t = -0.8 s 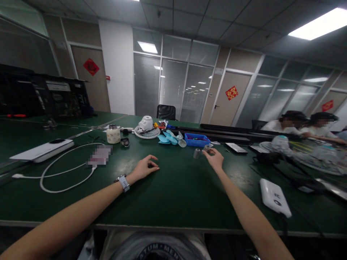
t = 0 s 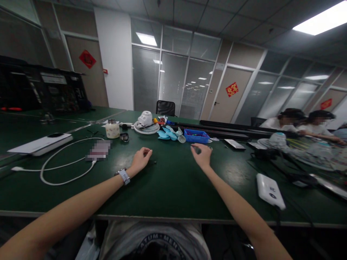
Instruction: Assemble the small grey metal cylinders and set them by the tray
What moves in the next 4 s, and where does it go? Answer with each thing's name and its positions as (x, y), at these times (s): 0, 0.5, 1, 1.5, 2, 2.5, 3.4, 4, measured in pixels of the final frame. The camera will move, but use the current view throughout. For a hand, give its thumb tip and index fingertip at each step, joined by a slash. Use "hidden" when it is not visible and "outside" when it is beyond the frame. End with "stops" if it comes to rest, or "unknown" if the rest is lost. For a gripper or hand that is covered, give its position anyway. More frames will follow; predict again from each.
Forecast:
small grey metal cylinder: (197, 150) (197, 150) (197, 150) (197, 150) (197, 150) (197, 149) (168, 160) (167, 160)
left hand: (152, 150)/(151, 152) (150, 150)/(149, 152) (150, 151)/(150, 152) (151, 152)/(150, 153) (151, 152)/(150, 153) (151, 153)/(151, 153) (166, 157)/(168, 154) (162, 156)/(162, 155)
right hand: (192, 148)/(192, 146) (153, 172)/(152, 162) (204, 146)/(206, 139) (208, 151)/(210, 145) (207, 151)/(209, 145) (190, 154)/(191, 149) (165, 172)/(161, 165) (166, 170)/(163, 168)

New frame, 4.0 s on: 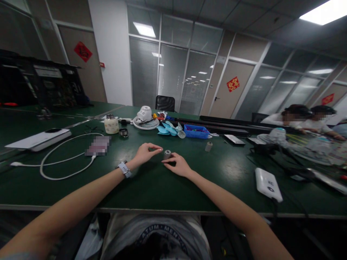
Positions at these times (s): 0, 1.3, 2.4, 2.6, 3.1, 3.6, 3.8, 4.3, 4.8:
small grey metal cylinder: (209, 147) (209, 147) (209, 147) (209, 147) hidden hidden hidden (210, 146) (188, 146)
small grey metal cylinder: (167, 155) (179, 149) (198, 145) stops
left hand: (162, 151)/(161, 150) (152, 151)/(153, 158) (149, 148)/(150, 153) (150, 148)/(151, 154) (151, 148)/(152, 154) (151, 149)/(152, 154) (151, 149)/(152, 154) (152, 149)/(152, 154) (159, 151)/(159, 152)
right hand: (166, 165)/(162, 163) (178, 148)/(180, 148) (153, 167)/(152, 159) (152, 169)/(151, 161) (191, 144)/(193, 137) (195, 145)/(198, 139) (196, 145)/(198, 140) (206, 147)/(209, 145) (183, 147)/(187, 142)

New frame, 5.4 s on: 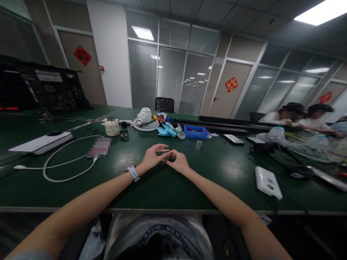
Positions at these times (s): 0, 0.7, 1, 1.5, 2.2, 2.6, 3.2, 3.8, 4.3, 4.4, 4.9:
small grey metal cylinder: (171, 156) (170, 156) (172, 156) (201, 137) (209, 147) stops
left hand: (169, 154)/(167, 147) (160, 159)/(160, 152) (152, 153)/(155, 155) (150, 156)/(153, 159) stops
right hand: (163, 161)/(167, 156) (166, 160)/(169, 155) (171, 151)/(173, 158) (196, 137)/(199, 136) (206, 147)/(211, 144) (175, 151)/(173, 148) (172, 155)/(170, 149) (209, 147)/(210, 142) (208, 148)/(208, 143) (208, 148)/(208, 144) (197, 147)/(197, 142)

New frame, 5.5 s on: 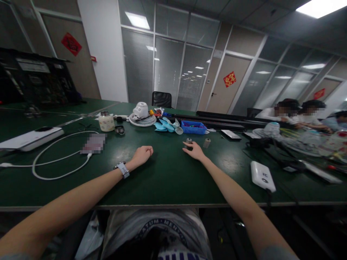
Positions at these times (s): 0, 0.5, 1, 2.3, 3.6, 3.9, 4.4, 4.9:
small grey metal cylinder: (189, 143) (166, 152) (163, 154) (169, 151) (197, 141) stops
left hand: (149, 152)/(151, 156) (164, 150)/(166, 145) (157, 147)/(155, 141) (152, 144)/(154, 147) stops
right hand: (183, 149)/(183, 143) (163, 164)/(160, 156) (163, 165)/(157, 159) (170, 148)/(166, 149) (156, 163)/(154, 153) (149, 169)/(149, 158) (189, 141)/(192, 134) (193, 141)/(196, 134)

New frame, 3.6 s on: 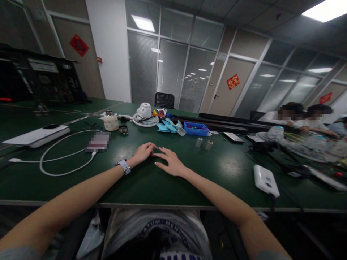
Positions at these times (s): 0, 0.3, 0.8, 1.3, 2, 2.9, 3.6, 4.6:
small grey metal cylinder: (209, 145) (209, 145) hidden hidden hidden (196, 139) (169, 155) (172, 153)
left hand: (154, 146)/(156, 148) (153, 146)/(156, 148) (154, 145)/(157, 148) (154, 146)/(157, 148) (155, 146)/(157, 149) (156, 146)/(158, 149) (168, 151)/(165, 139) (158, 151)/(158, 146)
right hand: (158, 163)/(156, 154) (151, 169)/(151, 158) (192, 143)/(195, 135) (195, 142)/(198, 136) (198, 142)/(199, 136) (192, 140)/(195, 134) (161, 160)/(165, 148) (168, 156)/(170, 149)

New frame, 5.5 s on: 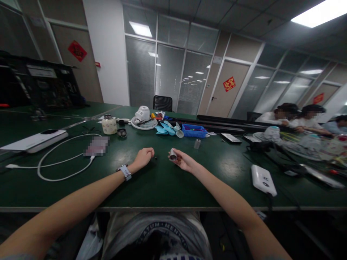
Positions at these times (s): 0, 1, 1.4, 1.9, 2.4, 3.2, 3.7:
small grey metal cylinder: (172, 155) (212, 145) stops
right hand: (172, 150)/(170, 151) (209, 144)/(213, 142) (207, 140)/(215, 134) (155, 173)/(152, 162) (185, 147)/(186, 137) (207, 147)/(210, 142) (207, 147)/(210, 142)

